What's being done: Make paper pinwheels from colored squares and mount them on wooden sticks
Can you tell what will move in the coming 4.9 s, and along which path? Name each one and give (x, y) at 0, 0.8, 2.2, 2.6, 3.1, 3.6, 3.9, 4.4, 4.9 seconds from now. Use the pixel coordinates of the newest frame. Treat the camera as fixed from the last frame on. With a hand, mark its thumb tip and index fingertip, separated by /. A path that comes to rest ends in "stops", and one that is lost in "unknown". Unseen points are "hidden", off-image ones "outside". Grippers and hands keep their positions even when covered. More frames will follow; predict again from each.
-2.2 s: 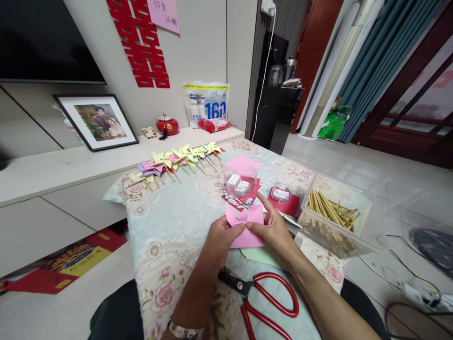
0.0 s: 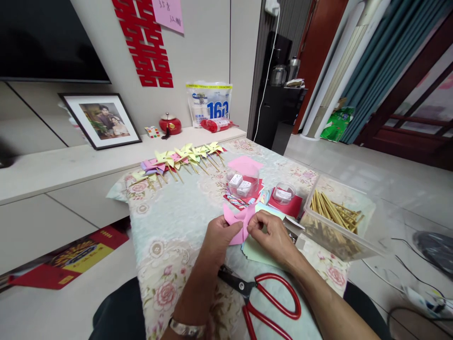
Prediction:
pink paper pinwheel: (241, 223) (240, 224) (251, 237) (250, 240) (250, 242) (251, 220) (249, 221) (245, 225) (246, 229)
left hand: (247, 223)/(245, 221) (246, 225)/(244, 224) (252, 239)/(252, 239) (253, 244)/(255, 244) (254, 246)/(256, 240) (245, 215)/(250, 216) (254, 222)/(255, 218) (251, 225)/(252, 218) (251, 227)/(251, 222)
right hand: (252, 228)/(252, 234) (253, 229)/(253, 234) (260, 229)/(257, 194) (261, 241)/(244, 206) (263, 242)/(243, 209) (257, 222)/(258, 190) (252, 221)/(258, 189) (251, 224)/(252, 194) (251, 225)/(254, 194)

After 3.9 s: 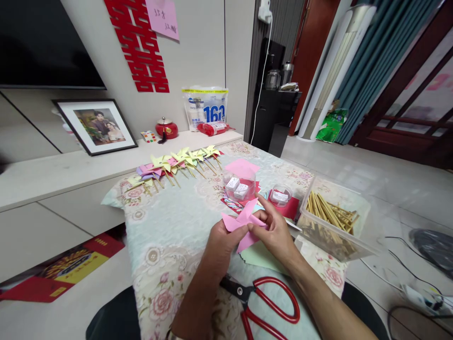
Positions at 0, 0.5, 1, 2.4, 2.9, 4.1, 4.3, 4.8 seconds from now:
pink paper pinwheel: (246, 225) (242, 228) (244, 232) (233, 228) stops
left hand: (251, 225)/(252, 221) (248, 228)/(249, 221) (248, 230)/(249, 225) (239, 225)/(238, 220) (241, 226)/(239, 219) (244, 228)/(243, 221) (244, 229)/(244, 225) (244, 230)/(243, 226)
right hand: (249, 224)/(255, 192) (248, 227)/(248, 197) (248, 228)/(251, 197) (249, 234)/(245, 238) (250, 229)/(247, 233) (247, 234)/(248, 240) (248, 232)/(249, 238) (248, 230)/(249, 237)

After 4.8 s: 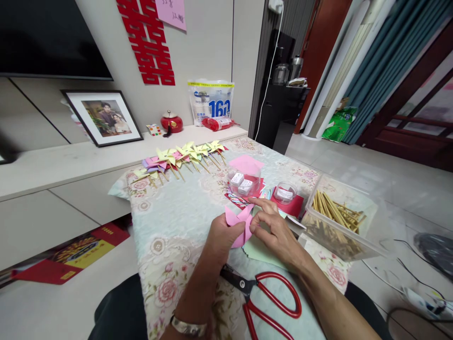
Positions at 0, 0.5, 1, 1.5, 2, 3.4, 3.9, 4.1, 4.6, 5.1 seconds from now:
right hand: (253, 226)/(254, 232) (255, 227)/(255, 232) (255, 228)/(255, 233) (256, 229)/(255, 235) (254, 228)/(254, 234) (254, 227)/(254, 233) (254, 219)/(254, 198) (253, 225)/(252, 197) (254, 226)/(254, 196) (264, 217)/(262, 194)

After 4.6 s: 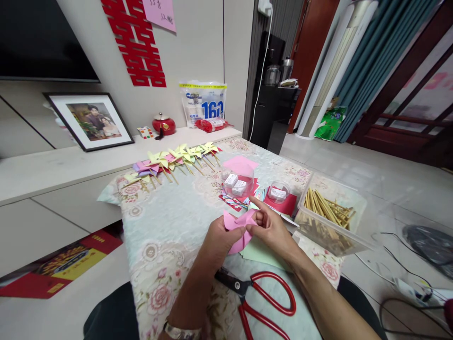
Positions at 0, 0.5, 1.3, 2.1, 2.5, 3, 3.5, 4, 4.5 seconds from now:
pink paper pinwheel: (240, 229) (240, 226) (237, 218) (238, 216) (238, 216) (238, 217) (237, 215) (234, 214) (231, 212)
left hand: (247, 229)/(248, 226) (246, 226)/(247, 222) (242, 219)/(238, 216) (241, 217)/(239, 218) (242, 217)/(239, 216) (242, 217)/(238, 216) (242, 216)/(239, 213) (239, 214)/(234, 213) (236, 212)/(231, 213)
right hand: (247, 226)/(247, 197) (257, 217)/(255, 195) (293, 234)/(283, 238) (289, 230)/(280, 233) (290, 230)/(281, 235) (286, 227)/(288, 237) (283, 229)/(284, 234) (266, 243)/(263, 240) (249, 239)/(252, 241)

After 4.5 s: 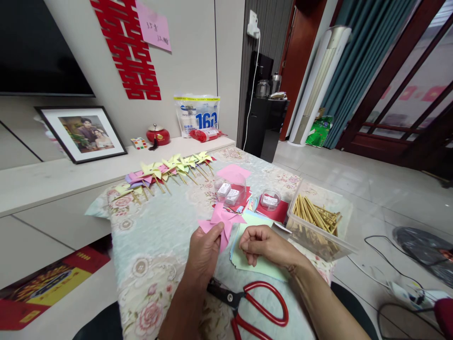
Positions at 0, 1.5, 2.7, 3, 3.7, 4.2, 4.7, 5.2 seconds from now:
pink paper pinwheel: (222, 222) (212, 221) (219, 222) (227, 225) (238, 234) (239, 236) stops
small metal thumbtack: (240, 246) hidden hidden (237, 241) (245, 239) stops
left hand: (227, 222)/(223, 223) (218, 221)/(215, 228) (224, 220)/(216, 228) (233, 224)/(230, 220) (244, 234)/(240, 237) (245, 235)/(242, 238) (247, 238)/(243, 239) (248, 239)/(243, 239)
right hand: (240, 249)/(244, 250) (218, 256)/(214, 263) (227, 263)/(225, 272) (244, 238)/(240, 245) (248, 236)/(248, 241) stops

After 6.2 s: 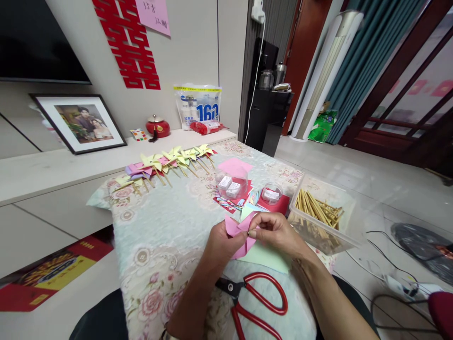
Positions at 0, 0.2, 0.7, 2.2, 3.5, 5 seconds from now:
left hand: (249, 233)/(241, 237) (248, 233)/(242, 237) (247, 234)/(243, 235) (250, 233)/(249, 232) (232, 206)/(220, 197) (345, 159)/(335, 152)
right hand: (247, 234)/(251, 235) (247, 234)/(252, 234) (245, 234)/(250, 236) (248, 232)/(251, 221) (244, 231)/(256, 233) unknown

